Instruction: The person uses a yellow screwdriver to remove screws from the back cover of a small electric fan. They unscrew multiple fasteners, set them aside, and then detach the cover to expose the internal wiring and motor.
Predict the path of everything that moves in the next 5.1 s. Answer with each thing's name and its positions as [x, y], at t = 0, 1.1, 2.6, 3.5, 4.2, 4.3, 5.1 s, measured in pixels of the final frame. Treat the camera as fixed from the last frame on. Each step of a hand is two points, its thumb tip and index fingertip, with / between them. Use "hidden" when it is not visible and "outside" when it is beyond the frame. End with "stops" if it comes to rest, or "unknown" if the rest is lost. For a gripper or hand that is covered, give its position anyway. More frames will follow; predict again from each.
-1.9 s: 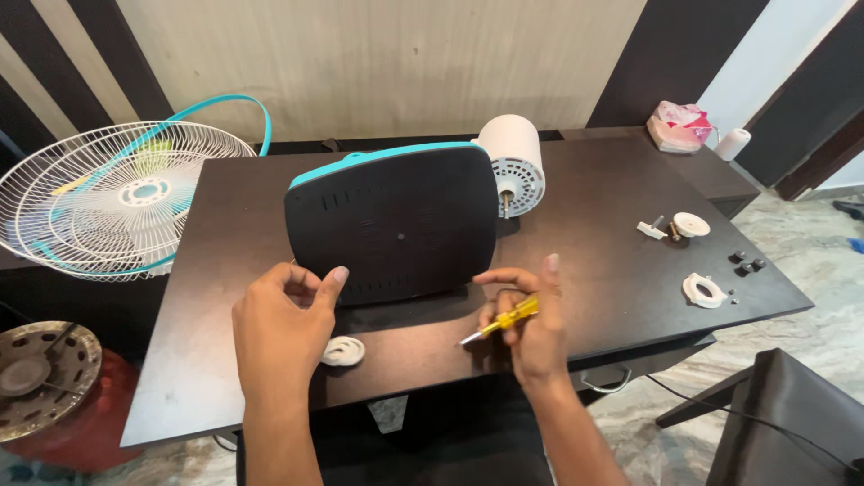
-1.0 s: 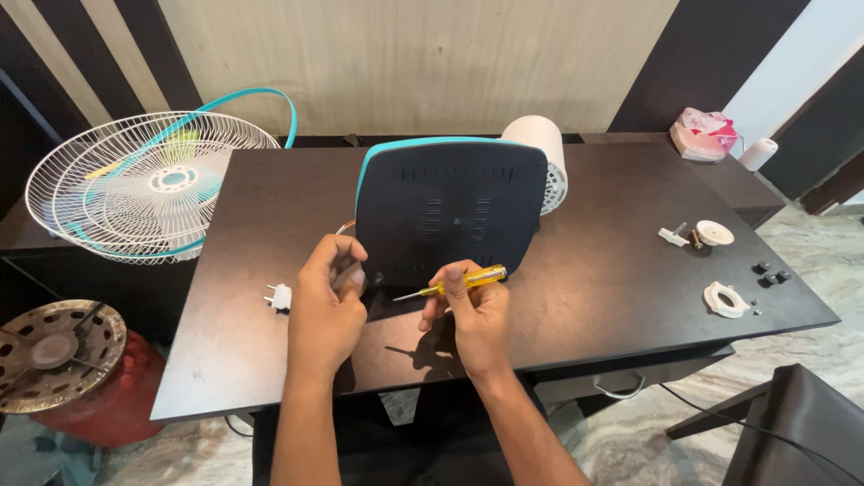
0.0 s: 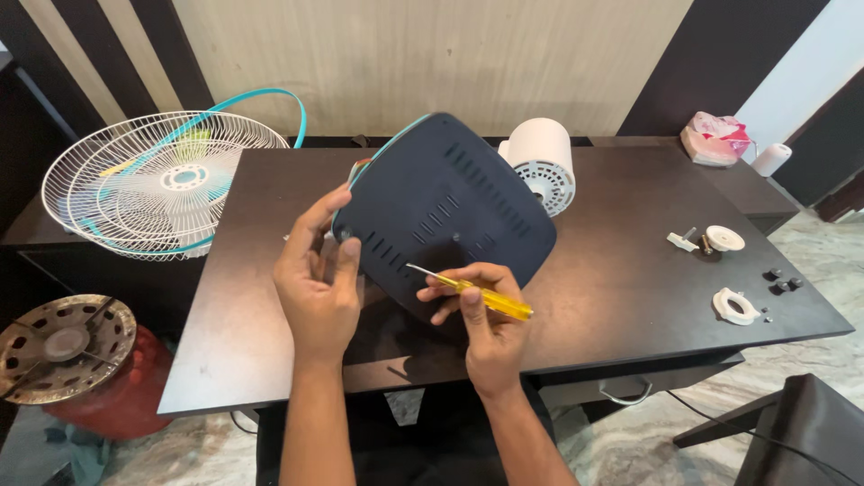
yellow screwdriver: [479, 294] [486, 212] [434, 178] [424, 186] stops
small black rubber foot with screw: [346, 234] [384, 179] stops
left hand: [361, 238]/[346, 198] [410, 239]/[369, 177] [411, 239]/[370, 179] [415, 240]/[377, 179] [416, 241]/[380, 181] stops
right hand: [468, 286]/[455, 274] [455, 207]/[458, 185] [429, 179]/[457, 127] [431, 182]/[434, 157] [426, 185]/[435, 167] [432, 179]/[435, 164] [423, 201]/[460, 164]

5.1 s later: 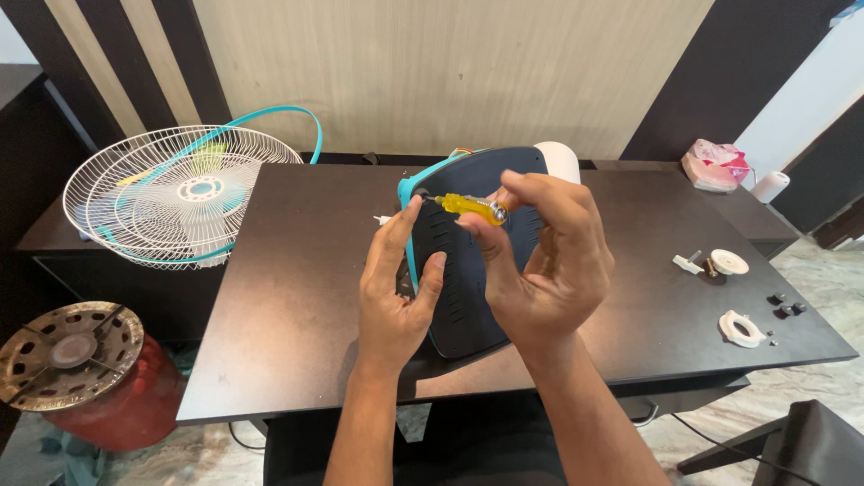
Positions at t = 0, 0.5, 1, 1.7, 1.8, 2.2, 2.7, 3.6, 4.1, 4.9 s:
right hand: [466, 219]/[505, 186] [485, 199]/[500, 185] [471, 205]/[498, 191] [475, 210]/[494, 185] [465, 216]/[491, 190] [478, 210]/[493, 194] [479, 209]/[491, 190] [473, 214]/[486, 188] [491, 201]/[496, 171] [493, 203]/[512, 177]

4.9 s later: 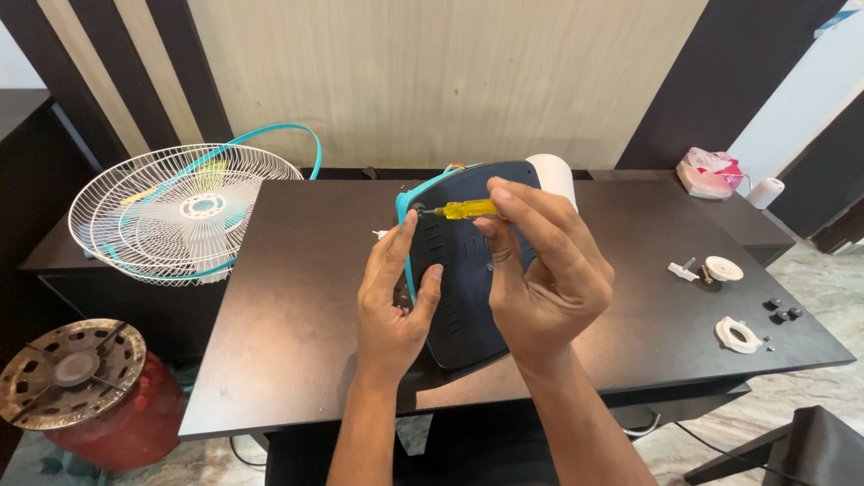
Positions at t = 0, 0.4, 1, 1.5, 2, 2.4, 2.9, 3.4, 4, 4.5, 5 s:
right hand: [481, 214]/[497, 190] [477, 219]/[486, 200] [496, 212]/[516, 195] [496, 212]/[525, 192] [483, 216]/[506, 188] [478, 225]/[492, 203] [489, 224]/[504, 202] [488, 217]/[505, 200] [476, 218]/[492, 196] [476, 222]/[487, 213] [476, 224]/[505, 204]

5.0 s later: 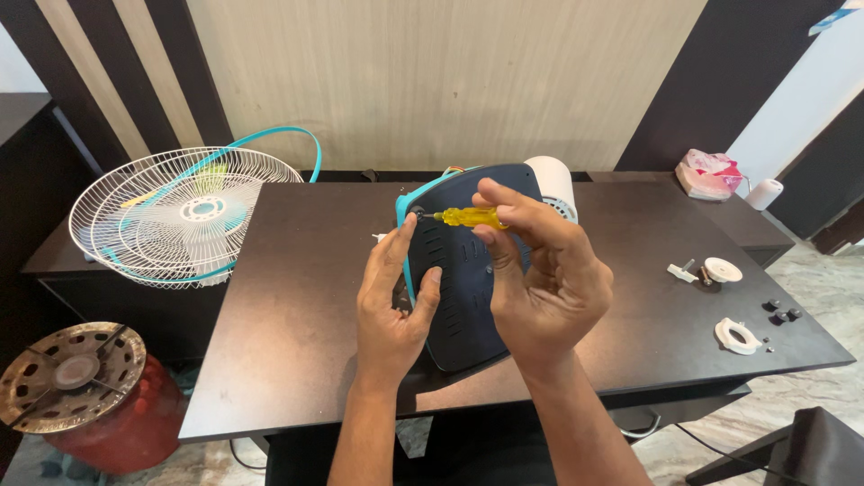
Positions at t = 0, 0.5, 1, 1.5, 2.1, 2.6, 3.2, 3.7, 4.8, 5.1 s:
right hand: [476, 227]/[505, 208] [481, 224]/[498, 216] [481, 223]/[499, 214] [481, 223]/[500, 214] [480, 220]/[490, 201] [476, 222]/[492, 207] [486, 223]/[509, 208] [484, 227]/[508, 208] [486, 236]/[514, 231] [477, 234]/[498, 205]

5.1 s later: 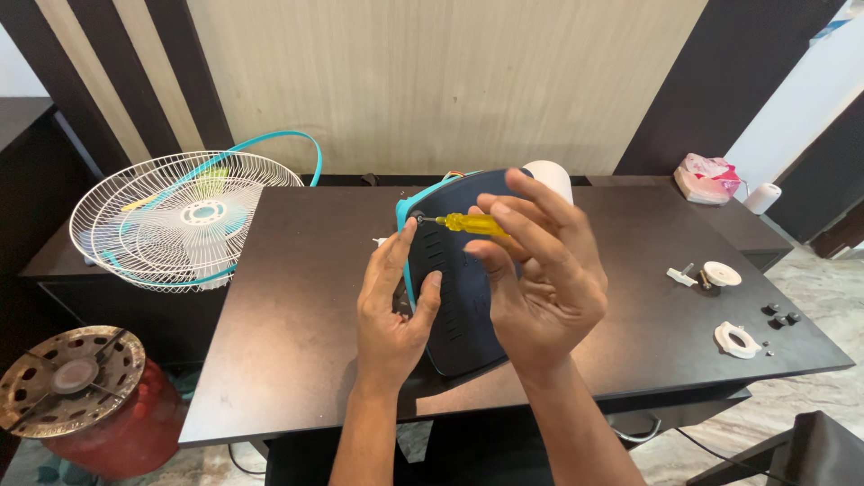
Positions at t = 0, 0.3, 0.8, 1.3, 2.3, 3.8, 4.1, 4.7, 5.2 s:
yellow screwdriver: [471, 224] [465, 218] [462, 221] [506, 281] [487, 291] [524, 303] [515, 318] [517, 325] [533, 324]
small black rubber foot with screw: [417, 217] [418, 217] [419, 217] [418, 218] [432, 209] [498, 304] [487, 317] [481, 310] [500, 304]
left hand: [440, 276]/[412, 220] [440, 275]/[412, 221] [440, 274]/[412, 220] [438, 273]/[413, 221] [443, 217]/[428, 192] [484, 300]/[482, 284] [475, 314]/[472, 317] [476, 311]/[465, 306] [489, 300]/[470, 303]
right hand: [478, 238]/[498, 210] [480, 226]/[489, 201] [485, 227]/[491, 209] [491, 259]/[490, 233] [466, 277]/[475, 254] [498, 304]/[488, 300] [490, 327]/[479, 315] [474, 326]/[472, 315] [488, 313]/[488, 308]

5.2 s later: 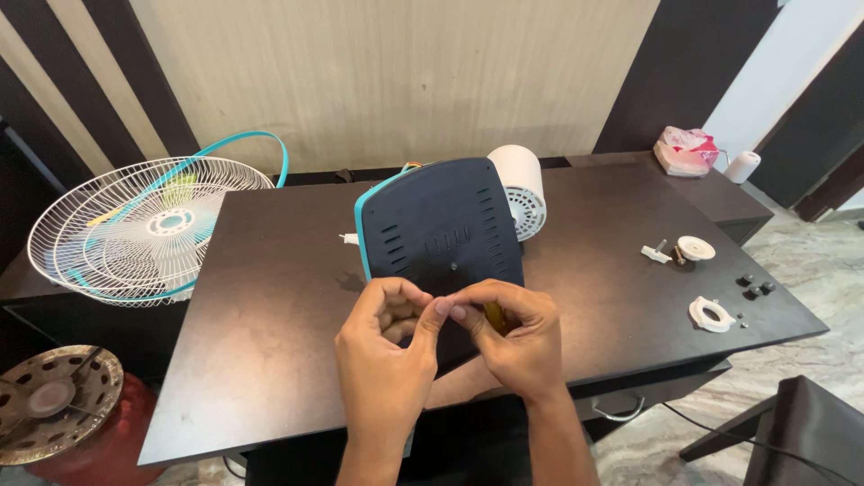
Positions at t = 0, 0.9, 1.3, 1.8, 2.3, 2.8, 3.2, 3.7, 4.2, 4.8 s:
yellow screwdriver: [495, 317] [532, 329] [832, 315] [817, 316] [770, 296] [549, 305] [529, 320] [516, 320] [513, 325] [515, 327]
fan body with dark, teal-edged base and white motor: [447, 263] [447, 263] [447, 263] [447, 263] [447, 263] [434, 269] [411, 269] [414, 268] [420, 269] [413, 271]
small black rubber foot with screw: [448, 304] [717, 300] [794, 298] [778, 309] [773, 305] [766, 300] stops
left hand: [445, 297]/[428, 301] [497, 319]/[473, 328] [565, 381]/[550, 367] [561, 371]/[549, 363] [408, 295]/[390, 293] [375, 305]/[348, 259] [347, 285]/[322, 248] [383, 287]/[329, 252] [383, 289]/[337, 261] [374, 287]/[339, 271]
right hand: [450, 309]/[448, 305] [499, 320]/[495, 316] [789, 296]/[794, 292] [782, 308]/[785, 302] [721, 281]/[727, 266] [503, 293]/[513, 280] [484, 306]/[494, 303] [466, 319]/[493, 300] [464, 317]/[496, 300] [457, 327]/[490, 310]

